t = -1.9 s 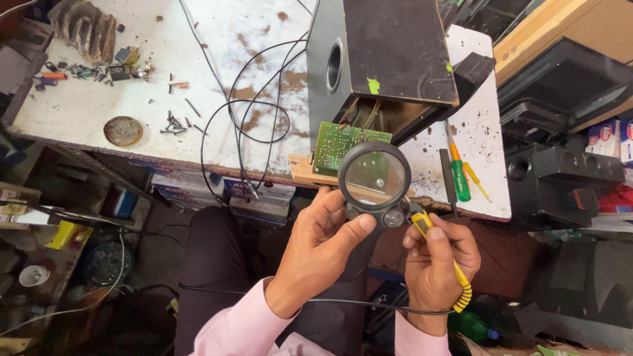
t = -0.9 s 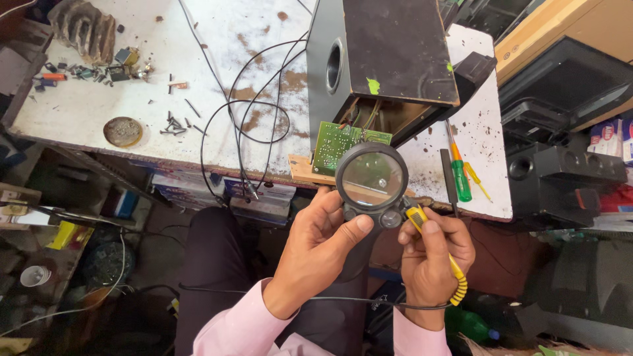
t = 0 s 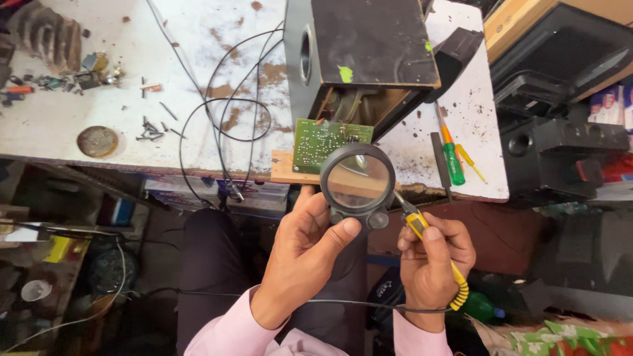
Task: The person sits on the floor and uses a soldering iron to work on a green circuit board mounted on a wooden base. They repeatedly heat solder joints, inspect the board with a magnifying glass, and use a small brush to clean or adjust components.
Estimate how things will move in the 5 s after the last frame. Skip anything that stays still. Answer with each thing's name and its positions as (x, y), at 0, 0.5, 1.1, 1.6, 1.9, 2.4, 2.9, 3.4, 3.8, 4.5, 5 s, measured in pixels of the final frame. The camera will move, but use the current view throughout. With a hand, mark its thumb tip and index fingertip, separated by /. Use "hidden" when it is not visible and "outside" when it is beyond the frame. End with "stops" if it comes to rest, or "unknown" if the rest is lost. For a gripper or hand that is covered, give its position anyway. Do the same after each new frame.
black magnifying glass: (357, 194) (364, 192) (372, 198) (375, 196) (379, 192) (379, 194) (377, 199) stops
yellow soldering iron: (416, 222) (435, 223) (445, 227) (444, 228) (449, 226) (449, 227) (448, 228) (431, 229) (422, 223) stops
left hand: (357, 224)/(361, 193) (368, 223)/(373, 191) (376, 226)/(379, 198) (380, 224)/(381, 198) (382, 223)/(375, 195) (382, 223)/(377, 196) (380, 227)/(377, 205) stops
right hand: (433, 231)/(429, 221) (454, 234)/(450, 223) (464, 239)/(458, 228) (462, 240)/(458, 229) (469, 239)/(464, 229) (468, 240)/(463, 229) (467, 240)/(463, 229) (449, 237)/(444, 227) (438, 231)/(435, 221) stops

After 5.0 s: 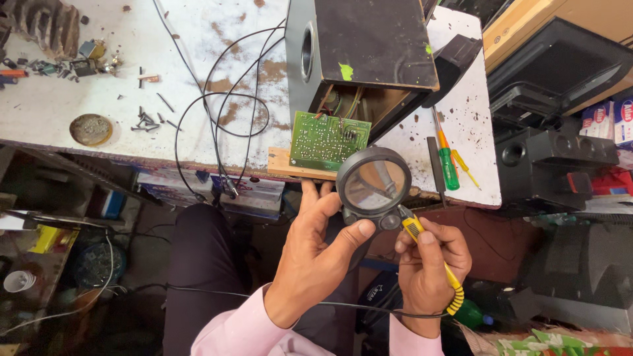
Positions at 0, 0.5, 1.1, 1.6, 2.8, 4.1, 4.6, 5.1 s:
black magnifying glass: (371, 198) (364, 200) (360, 203) (362, 206) (371, 206) (346, 200) stops
yellow soldering iron: (412, 227) (424, 228) (420, 231) (422, 233) (428, 237) (423, 236) (425, 238) (427, 231)
left hand: (373, 226)/(369, 205) (365, 230)/(366, 203) (360, 233)/(362, 202) (360, 236)/(361, 205) (367, 234)/(358, 210) (345, 229)/(351, 206) stops
right hand: (428, 235)/(426, 225) (440, 238)/(437, 227) (437, 241)/(434, 231) (439, 244)/(436, 233) (446, 248)/(440, 236) (439, 246)/(435, 235) (445, 248)/(439, 240) (445, 237)/(435, 229)

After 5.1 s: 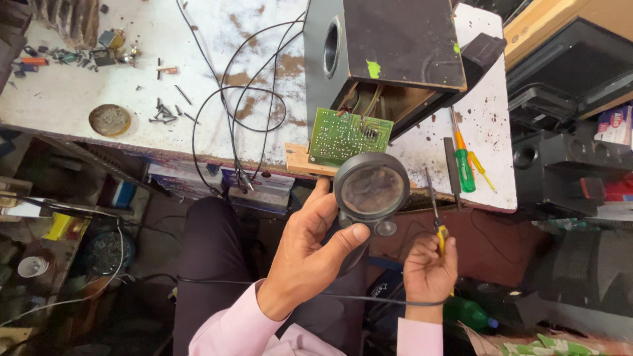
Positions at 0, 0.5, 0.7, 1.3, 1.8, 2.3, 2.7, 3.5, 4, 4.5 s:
yellow soldering iron: (440, 232) (452, 226) (440, 220) (436, 214) (487, 240) (446, 244) (431, 230) (425, 227) (426, 223) (424, 221)
left hand: (367, 230)/(373, 202) (368, 232)/(374, 201) (367, 230)/(374, 198) (367, 230)/(372, 199) (366, 232)/(372, 202) (367, 231)/(373, 202) (369, 231)/(373, 203) (366, 232)/(372, 199) (362, 228)/(366, 187) (359, 225)/(364, 185)
right hand: (459, 239)/(448, 231) (478, 232)/(462, 227) (464, 221)/(450, 218) (456, 214)/(443, 213) (487, 241)/(474, 238) (462, 250)/(450, 246) (453, 234)/(440, 233) (444, 228)/(429, 225) (446, 226)/(433, 222) (444, 224)/(432, 221)

